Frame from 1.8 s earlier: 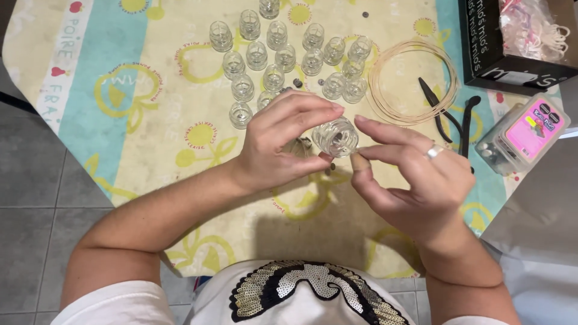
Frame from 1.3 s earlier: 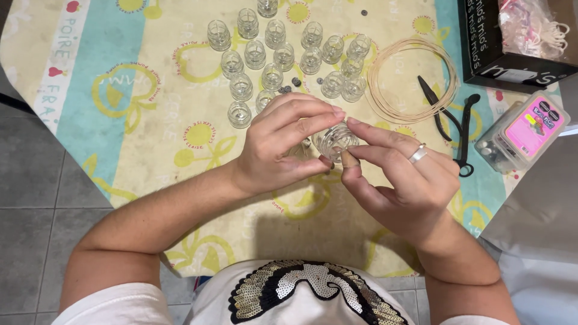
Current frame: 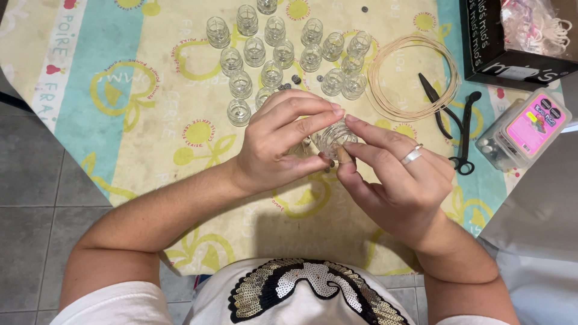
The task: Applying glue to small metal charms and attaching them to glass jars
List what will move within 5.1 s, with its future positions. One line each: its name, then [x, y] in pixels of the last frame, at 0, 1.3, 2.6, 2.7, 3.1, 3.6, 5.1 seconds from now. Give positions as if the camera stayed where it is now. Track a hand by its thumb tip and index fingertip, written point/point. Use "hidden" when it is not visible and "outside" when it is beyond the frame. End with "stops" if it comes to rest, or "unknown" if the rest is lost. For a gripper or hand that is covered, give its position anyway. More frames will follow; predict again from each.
small clear glass jar: [332, 137] [340, 133] [328, 18] stops
glue bottle with blue label and white nozzle: hidden hidden [330, 114] [332, 114] [397, 82] [493, 66] [485, 97]
round metal tab with short wick: hidden hidden hidden hidden hidden [370, 124] [375, 136]
left hand: [340, 147]/[340, 115] [346, 160]/[337, 104] [308, 102]/[311, 101] [317, 137]/[323, 134] [323, 137]/[328, 141] [366, 131]/[368, 125] [369, 138]/[369, 130]
right hand: [341, 153]/[348, 148] [329, 147]/[349, 111] [323, 126]/[337, 115] [323, 128]/[335, 113] [386, 89]/[393, 75] [537, 68]/[474, 50] [542, 100]/[487, 90]

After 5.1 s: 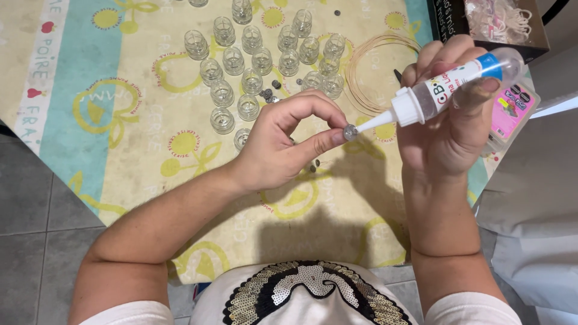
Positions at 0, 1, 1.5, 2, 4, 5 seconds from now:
glue bottle with blue label and white nozzle: [447, 88] [445, 120] [443, 128] [444, 116] [309, 126] [309, 126]
round metal tab with short wick: [350, 133] [341, 117] [342, 119] [348, 127] [370, 41] [331, 90]
left hand: [344, 135]/[344, 127] [338, 120]/[332, 117] [337, 121]/[332, 120] [346, 129]/[340, 127] unknown
right hand: [489, 86]/[446, 82] [466, 143]/[451, 105] [461, 154]/[447, 109] [457, 155]/[445, 89] [394, 64]/[400, 63] [369, 84]/[376, 89]

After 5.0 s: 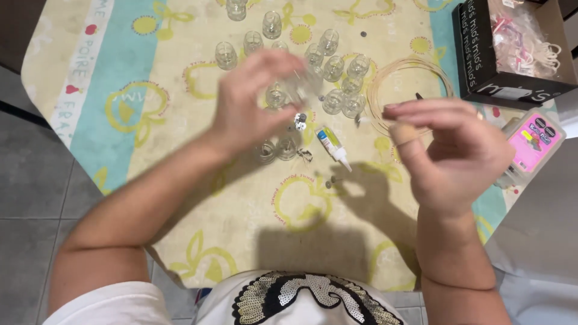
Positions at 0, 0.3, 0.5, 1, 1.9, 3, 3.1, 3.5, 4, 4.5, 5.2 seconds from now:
small clear glass jar: [303, 86] [327, 141] [323, 141] [324, 145] [325, 147] [354, 45] [350, 46] stops
round metal tab with short wick: [358, 118] [328, 143] [324, 147] [327, 149] [327, 150] hidden hidden hidden hidden hidden hidden
round metal tab with short wick: [333, 179] [333, 179] [333, 179] [333, 179] [333, 179] [333, 179] [333, 179] [333, 179] [336, 179] [338, 152] [328, 162]
left hand: [305, 96]/[303, 63] [326, 146]/[326, 116] [323, 145]/[324, 116] [324, 149]/[327, 123] [328, 151]/[330, 127] [289, 100]/[283, 89] [287, 100]/[283, 89] [313, 152]/[314, 145] [317, 162]/[316, 159] [331, 168]/[337, 151] [325, 163]/[328, 161]
right hand: [396, 116]/[404, 122] [347, 150]/[354, 152] [338, 149]/[343, 153] [338, 151]/[341, 153] [342, 152]/[343, 155] [347, 48]/[362, 25] [347, 51]/[362, 29] [346, 157]/[341, 151] [345, 182]/[342, 176] [341, 157]/[340, 149] [324, 170]/[329, 153]

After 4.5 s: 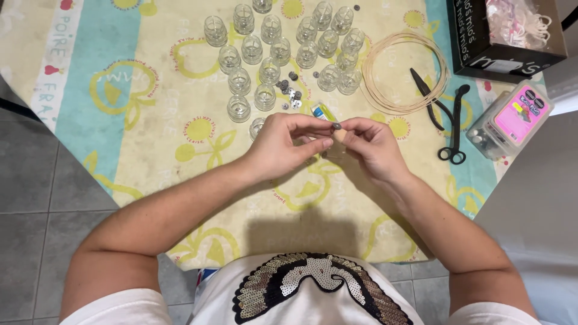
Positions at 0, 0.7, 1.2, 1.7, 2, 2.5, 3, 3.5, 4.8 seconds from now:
glue bottle with blue label and white nozzle: [324, 116] [324, 116] [324, 116] [327, 120] [334, 108] [507, 45] [498, 66] [510, 57] [494, 59]
round metal tab with short wick: [336, 126] [327, 135] [328, 134] [307, 110] [307, 106] hidden hidden hidden hidden
left hand: [327, 145]/[332, 127] [321, 140]/[324, 138] [321, 140]/[327, 138] [312, 111]/[314, 110] [312, 109]/[316, 110] [370, 101]/[373, 98] [374, 117]/[378, 112] [375, 113]/[374, 109] [369, 104]/[368, 104]
right hand: [336, 134]/[335, 126] [320, 147]/[325, 129] [324, 144]/[329, 127] [319, 126]/[332, 108] [333, 124]/[335, 108] [540, 49]/[482, 27] [525, 68]/[485, 66] [521, 73]/[476, 37] [531, 61]/[476, 45]

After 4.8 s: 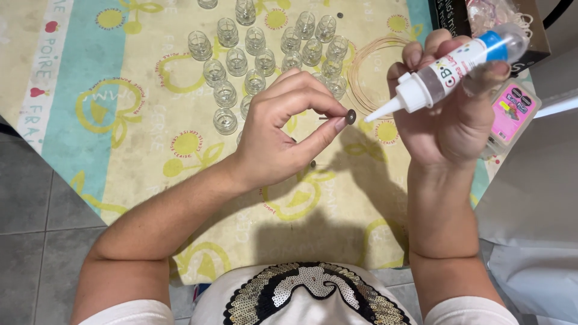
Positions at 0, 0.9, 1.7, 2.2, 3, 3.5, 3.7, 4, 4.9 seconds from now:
glue bottle with blue label and white nozzle: [453, 72] [443, 78] [448, 74] [448, 75] [448, 95] [470, 71] [375, 88] [320, 137] [323, 134]
round metal tab with short wick: [350, 116] [350, 114] [351, 115] [346, 112] [352, 117] [341, 93] [333, 81] [325, 81] [315, 71]
left hand: [346, 116]/[344, 116] [345, 118]/[343, 114] [346, 124]/[343, 113] [342, 125]/[337, 111] [348, 122]/[343, 117] [337, 110]/[334, 94] [327, 100]/[328, 81] [321, 92]/[324, 84] [316, 87]/[312, 78]
right hand: [500, 68]/[447, 54] [482, 83]/[444, 63] [483, 81]/[448, 58] [485, 81]/[456, 55] [472, 118]/[450, 73] [515, 92]/[465, 24] [365, 92]/[373, 57] [305, 139]/[311, 116] [335, 89]/[320, 91]

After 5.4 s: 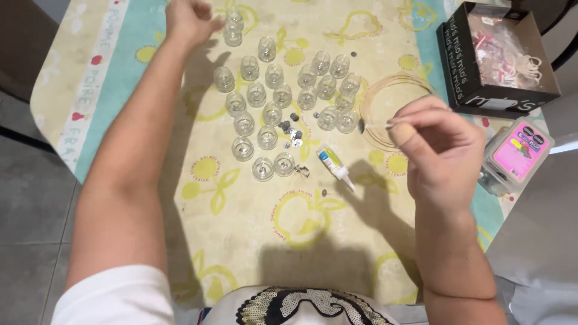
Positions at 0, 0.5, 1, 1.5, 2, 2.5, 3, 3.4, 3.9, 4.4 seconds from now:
small clear glass jar: [233, 31] [247, 25] [311, 151] [315, 153] [312, 154] [312, 153] [316, 136] [310, 135] stops
round metal tab with short wick: [361, 125] [367, 127] [324, 150] [326, 155] [325, 157] [325, 157] hidden hidden hidden hidden
left hand: [228, 21]/[211, 18] [259, 42]/[245, 25] [326, 153]/[327, 121] [329, 159]/[332, 131] [330, 162]/[332, 132] [331, 164]/[332, 132] [338, 150]/[330, 94] [309, 103]/[301, 67] [315, 110]/[307, 91] [319, 126]/[322, 115]
right hand: [395, 127]/[402, 125] [399, 127]/[407, 125] [344, 166]/[349, 162] [336, 162]/[337, 159] [335, 163]/[335, 159] [335, 163]/[335, 159] [321, 141]/[338, 106] [315, 141]/[314, 118] [327, 189]/[331, 189] [337, 185]/[336, 186]

